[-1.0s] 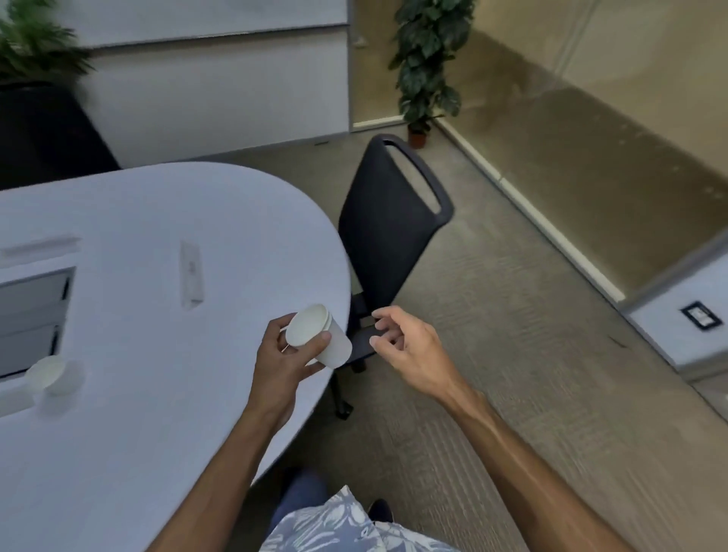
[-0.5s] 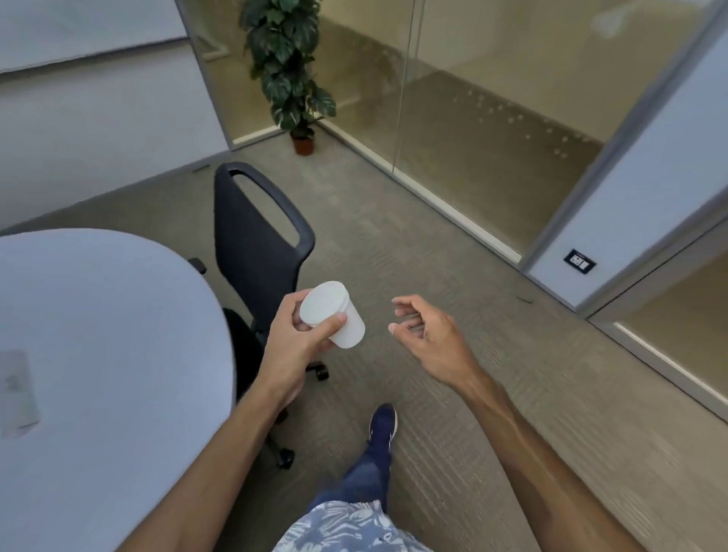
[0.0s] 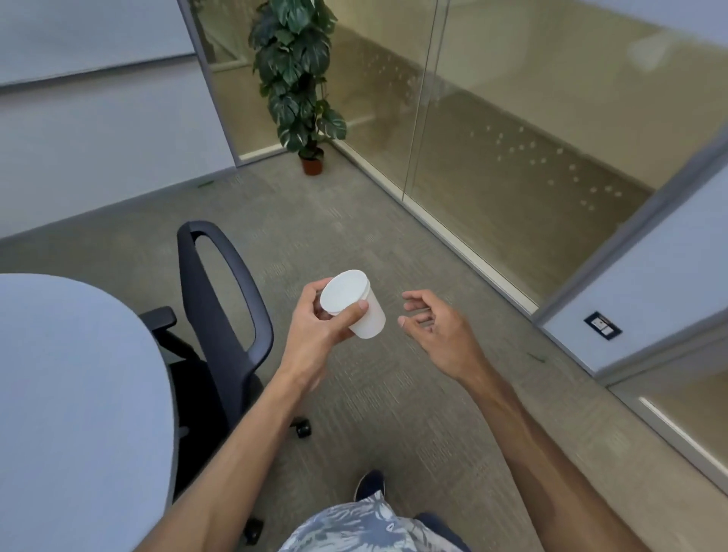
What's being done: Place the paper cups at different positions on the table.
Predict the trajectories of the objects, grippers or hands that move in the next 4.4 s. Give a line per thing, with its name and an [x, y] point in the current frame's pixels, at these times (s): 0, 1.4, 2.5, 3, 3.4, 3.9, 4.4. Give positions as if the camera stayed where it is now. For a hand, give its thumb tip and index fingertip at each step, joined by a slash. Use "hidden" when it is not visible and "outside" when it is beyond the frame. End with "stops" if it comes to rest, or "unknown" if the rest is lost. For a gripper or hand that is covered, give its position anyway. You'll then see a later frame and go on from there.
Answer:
white paper cup: [358, 310] [234, 138] [85, 142] [70, 177] [37, 208] outside outside
white paper cup: [348, 296] [220, 136] [72, 142] [39, 173] [17, 220] outside outside
left hand: [364, 307]/[343, 285] [234, 128]/[208, 138] [83, 131]/[60, 151] [34, 155]/[18, 189] [5, 207]/outside outside outside
right hand: [402, 319]/[404, 297] [268, 144]/[258, 136] [105, 141]/[67, 142] [93, 174]/[51, 179] [61, 204]/[13, 210] outside outside

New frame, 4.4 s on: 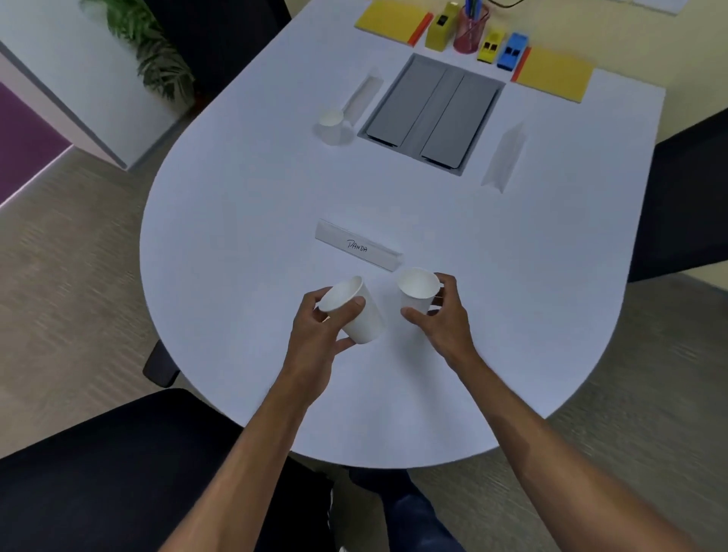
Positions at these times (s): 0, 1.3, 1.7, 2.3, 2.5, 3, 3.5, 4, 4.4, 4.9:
white paper cup: [417, 291] [421, 266] stops
white paper cup: [351, 308] [375, 296] [378, 319] [431, 533] outside outside outside outside outside outside
left hand: [358, 303]/[340, 289] [384, 291]/[364, 283] [386, 318]/[368, 301] outside/[440, 489] outside/[534, 545] outside outside outside outside outside
right hand: [402, 311]/[429, 278] [409, 290]/[440, 256] [426, 316]/[447, 295] outside/[455, 510] outside outside outside outside outside outside

